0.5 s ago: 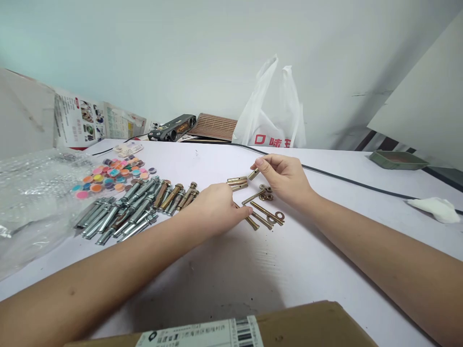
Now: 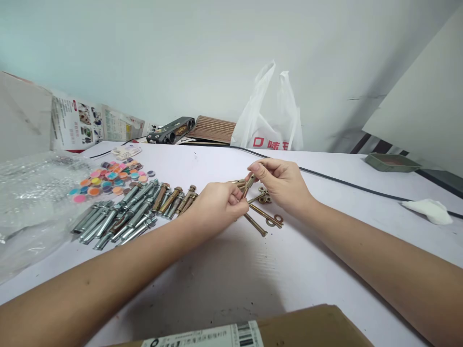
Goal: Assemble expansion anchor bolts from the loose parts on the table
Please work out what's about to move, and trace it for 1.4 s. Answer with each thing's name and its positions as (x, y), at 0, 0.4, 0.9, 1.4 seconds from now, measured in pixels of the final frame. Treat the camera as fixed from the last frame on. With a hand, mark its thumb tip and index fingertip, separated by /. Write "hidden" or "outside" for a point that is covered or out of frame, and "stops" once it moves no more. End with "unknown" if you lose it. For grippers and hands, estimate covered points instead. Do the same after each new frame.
brass expansion sleeve: (249, 182) (243, 183) (231, 204) (235, 196)
brass threaded bolt: (243, 194) (240, 191) (232, 203) (234, 198)
right hand: (253, 167)/(248, 176) (260, 178)/(256, 176) (283, 222)/(282, 219) (239, 188)/(237, 186)

